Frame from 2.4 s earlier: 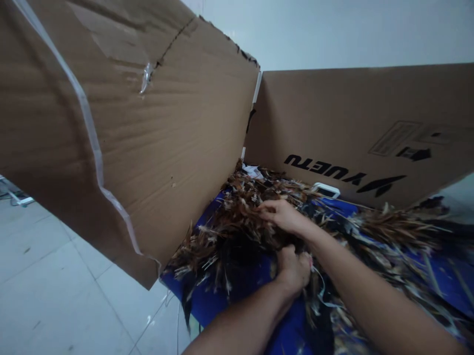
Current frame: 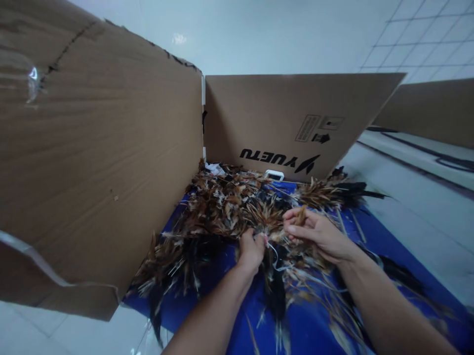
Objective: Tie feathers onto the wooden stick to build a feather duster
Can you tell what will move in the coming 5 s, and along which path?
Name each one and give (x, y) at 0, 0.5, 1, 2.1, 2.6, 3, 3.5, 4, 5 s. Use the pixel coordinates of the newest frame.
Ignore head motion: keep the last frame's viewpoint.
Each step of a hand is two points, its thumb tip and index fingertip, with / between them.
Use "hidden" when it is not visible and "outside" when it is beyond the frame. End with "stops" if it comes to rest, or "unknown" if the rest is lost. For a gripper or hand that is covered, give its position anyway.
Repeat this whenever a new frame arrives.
brown feather: (299, 218) (271, 228) (265, 227) hidden hidden hidden hidden hidden hidden
brown feather with pale fluff: hidden hidden hidden hidden (189, 212) (202, 202) (280, 207) (268, 231) hidden
right hand: (287, 227)/(285, 217) (277, 238)/(271, 237) (271, 233)/(265, 230) (265, 225)/(262, 222) (191, 225)/(189, 228) (206, 206)/(210, 206) (283, 213)/(276, 206) (270, 233)/(267, 235) (272, 218)/(270, 213)

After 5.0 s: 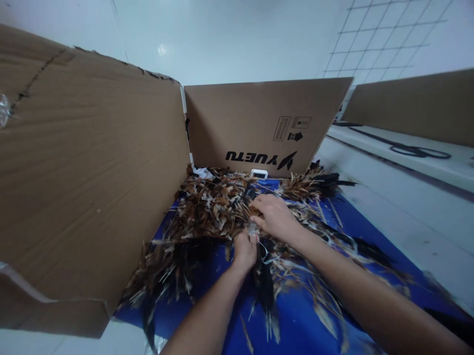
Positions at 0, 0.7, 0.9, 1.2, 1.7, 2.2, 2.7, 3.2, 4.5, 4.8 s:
feather duster on wooden stick: (250, 213) (251, 213) (254, 214) (256, 211) (260, 213) (271, 216) (280, 220) (283, 216) (285, 213) (286, 212)
white tying string: (265, 252) (258, 236) hidden hidden hidden hidden hidden hidden hidden hidden
left hand: (252, 234)/(257, 235) (251, 232)/(255, 234) (251, 232)/(256, 234) (251, 233)/(255, 230) (256, 237)/(255, 226) (263, 240)/(264, 227) (271, 241)/(271, 227) (272, 243)/(273, 226) (280, 232)/(272, 231) (285, 233)/(270, 225)
right hand: (254, 215)/(252, 210) (259, 239)/(259, 241) (256, 233)/(262, 243) (253, 230)/(262, 239) (261, 235)/(271, 239) (269, 238)/(283, 245) (277, 241)/(286, 247) (281, 233)/(291, 246) stops

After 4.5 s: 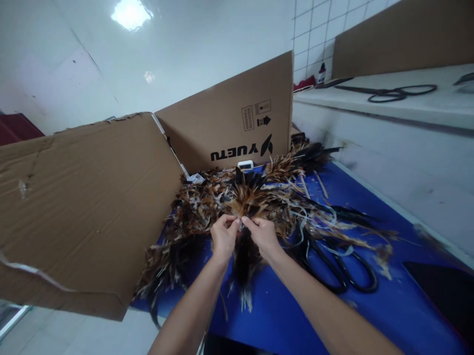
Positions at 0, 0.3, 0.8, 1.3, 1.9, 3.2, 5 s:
feather duster on wooden stick: (245, 201) (246, 200) (246, 202) (245, 205) (246, 207) (240, 208) (229, 209)
right hand: (244, 217)/(253, 231) (244, 217)/(253, 230) (243, 218)/(250, 229) (242, 223)/(246, 232) (245, 225)/(249, 232) (238, 226)/(240, 232) (167, 211)/(173, 213)

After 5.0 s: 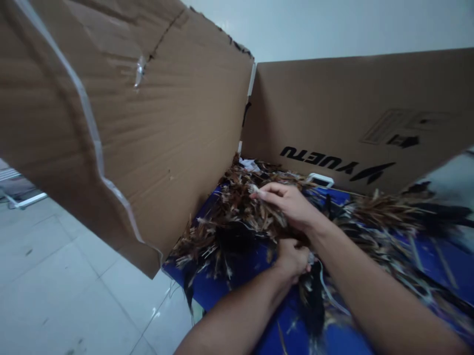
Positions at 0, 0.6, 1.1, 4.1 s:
feather duster on wooden stick: (315, 225) (326, 228) (326, 229) (317, 229)
brown feather with pale fluff: (255, 191) (321, 248) (319, 242) hidden
left hand: (309, 244)/(312, 250) (321, 250)/(318, 255) (318, 252)/(319, 255) (292, 227)/(315, 238)
right hand: (258, 193)/(256, 197) (327, 256)/(324, 260) (321, 254)/(321, 254) (231, 190)/(231, 191)

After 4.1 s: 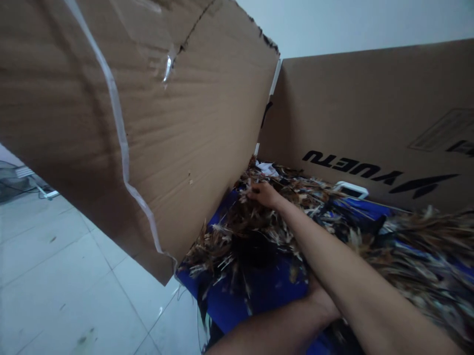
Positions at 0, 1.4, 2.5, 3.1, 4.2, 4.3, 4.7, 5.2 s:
feather duster on wooden stick: (359, 251) hidden hidden (360, 248) (368, 248) (372, 249) (369, 256) (372, 256)
brown feather with pale fluff: hidden (252, 201) (364, 269) (355, 263) hidden hidden hidden hidden
white tying string: (374, 315) (374, 315) (374, 315) (374, 315) (374, 315) (374, 315) (366, 298) (377, 294)
right hand: (250, 196)/(249, 196) (254, 205)/(251, 208) (379, 273)/(371, 279) (362, 267)/(352, 261) (358, 268)/(346, 258) (368, 266)/(357, 249) (367, 302)/(368, 299) (376, 292)/(388, 301)

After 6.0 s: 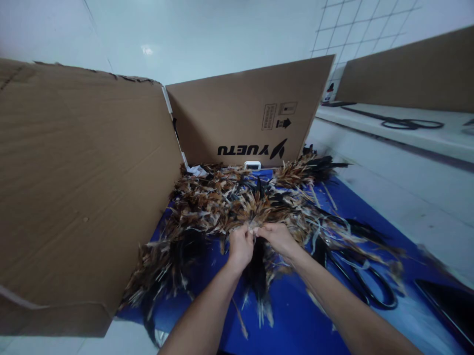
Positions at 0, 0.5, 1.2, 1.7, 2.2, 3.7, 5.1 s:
feather duster on wooden stick: (253, 210) (264, 212) (274, 209) (272, 211) (272, 209) (277, 208) (280, 202)
left hand: (250, 231)/(256, 235) (255, 233)/(258, 223) (263, 230)/(264, 217) (260, 239)/(264, 223) (264, 233)/(265, 228) (266, 231)/(267, 230) (290, 221)/(278, 225)
right hand: (255, 228)/(262, 238) (260, 227)/(273, 238) (268, 224)/(280, 235) (270, 220)/(281, 236) (269, 219)/(270, 230) (275, 230)/(284, 230) unknown

